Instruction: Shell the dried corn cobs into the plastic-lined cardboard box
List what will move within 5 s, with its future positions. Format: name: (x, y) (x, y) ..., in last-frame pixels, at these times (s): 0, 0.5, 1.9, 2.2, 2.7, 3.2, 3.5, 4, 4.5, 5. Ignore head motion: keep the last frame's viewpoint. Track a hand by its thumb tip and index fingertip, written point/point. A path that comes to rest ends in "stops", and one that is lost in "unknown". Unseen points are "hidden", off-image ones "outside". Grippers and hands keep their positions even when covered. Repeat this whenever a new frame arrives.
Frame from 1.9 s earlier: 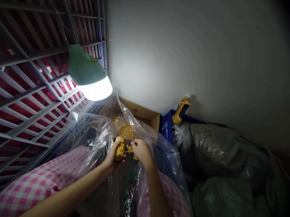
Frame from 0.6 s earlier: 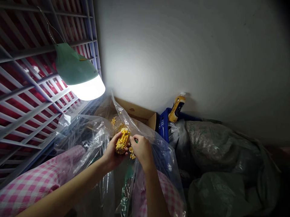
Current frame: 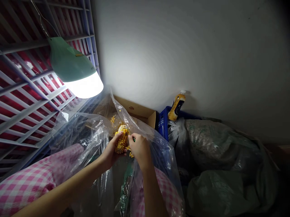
dried yellow corn cob: (122, 139) (114, 135) (121, 140) (121, 139) (119, 137) (120, 138) (116, 130) (117, 130) (119, 133) (114, 135)
small green-handled screwdriver: (133, 139) (126, 137) (131, 129) (131, 128) (132, 125) (135, 125) (131, 134) (134, 137) (134, 138) (125, 139)
left hand: (123, 133)/(127, 137) (118, 132)/(121, 133) (120, 136)/(126, 140) (120, 135)/(126, 136) (117, 131)/(122, 133) (118, 132)/(125, 136) (114, 127)/(121, 129) (115, 126)/(122, 129) (118, 128)/(124, 134) (118, 131)/(119, 136)
right hand: (130, 136)/(129, 141) (125, 134)/(122, 136) (129, 126)/(124, 134) (131, 124)/(124, 131) (133, 125)/(128, 130) (137, 127)/(132, 129) (128, 133)/(125, 134) (132, 135)/(129, 140) (131, 136)/(130, 143) (125, 136)/(122, 142)

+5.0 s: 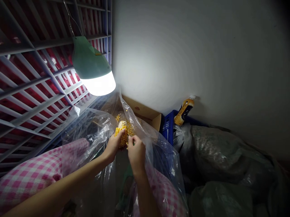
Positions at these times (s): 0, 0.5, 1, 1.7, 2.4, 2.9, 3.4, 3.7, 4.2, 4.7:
dried yellow corn cob: (121, 133) (124, 133) (124, 132) (123, 134) (128, 133) (128, 132) (123, 129) (122, 129) (125, 133) (125, 133)
small green-handled screwdriver: (132, 139) (138, 139) (139, 140) (131, 133) (139, 135) (140, 136) (141, 137) (138, 139) (141, 142) (140, 141)
left hand: (126, 130)/(126, 136) (125, 129)/(127, 131) (124, 127)/(127, 131) (124, 130)/(128, 132) (130, 128)/(134, 132) (131, 128)/(134, 130) (122, 123)/(129, 125) (122, 121)/(126, 123) (127, 123)/(131, 127) (127, 123)/(130, 128)
right hand: (132, 136)/(129, 142) (134, 135)/(132, 142) (138, 136)/(134, 144) (132, 134)/(128, 138) (136, 132)/(134, 133) (138, 133)/(135, 131) (138, 133)/(134, 136) (136, 136)/(132, 140) (138, 138)/(133, 144) (138, 138)/(133, 145)

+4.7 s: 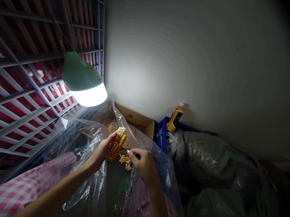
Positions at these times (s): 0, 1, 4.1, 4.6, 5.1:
dried yellow corn cob: (116, 144) (112, 152) (121, 130) (117, 125) (116, 128)
small green-handled screwdriver: (132, 153) (118, 150) (206, 206) hidden hidden
clear plastic liner: (117, 170) (117, 170) (117, 170) (110, 154) (111, 158)
left hand: (118, 134)/(123, 139) (110, 146)/(117, 148) (122, 123)/(124, 126) (117, 117)/(119, 120) (116, 121)/(119, 124)
right hand: (130, 150)/(124, 157) (122, 151)/(120, 155) outside/(191, 208) (151, 134)/(152, 135) (165, 131)/(161, 132)

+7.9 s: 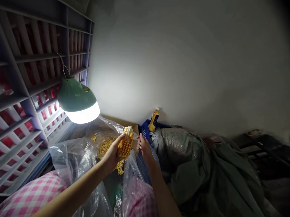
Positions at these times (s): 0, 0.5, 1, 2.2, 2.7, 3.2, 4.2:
dried yellow corn cob: (126, 143) (121, 142) (123, 144) (124, 149) (125, 150) (124, 149) (126, 149)
small green-handled screwdriver: (138, 139) (149, 146) (174, 162) (134, 147) stops

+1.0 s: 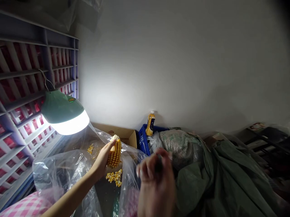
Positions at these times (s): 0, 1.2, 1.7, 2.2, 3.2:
dried yellow corn cob: (114, 152) (117, 158) (117, 159) (117, 158) (119, 157)
small green-handled screwdriver: (158, 165) (128, 155) stops
left hand: (116, 140)/(120, 142) (121, 146)/(120, 150) (120, 147)/(121, 150) unknown
right hand: (163, 160)/(149, 157) (123, 156)/(119, 153) unknown

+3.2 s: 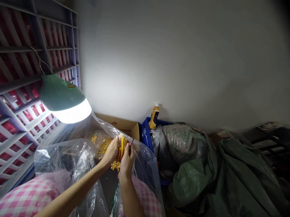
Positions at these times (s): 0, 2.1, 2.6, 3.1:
left hand: (120, 136)/(124, 139) (113, 145)/(120, 146) (128, 147)/(128, 148) (121, 149)/(126, 153)

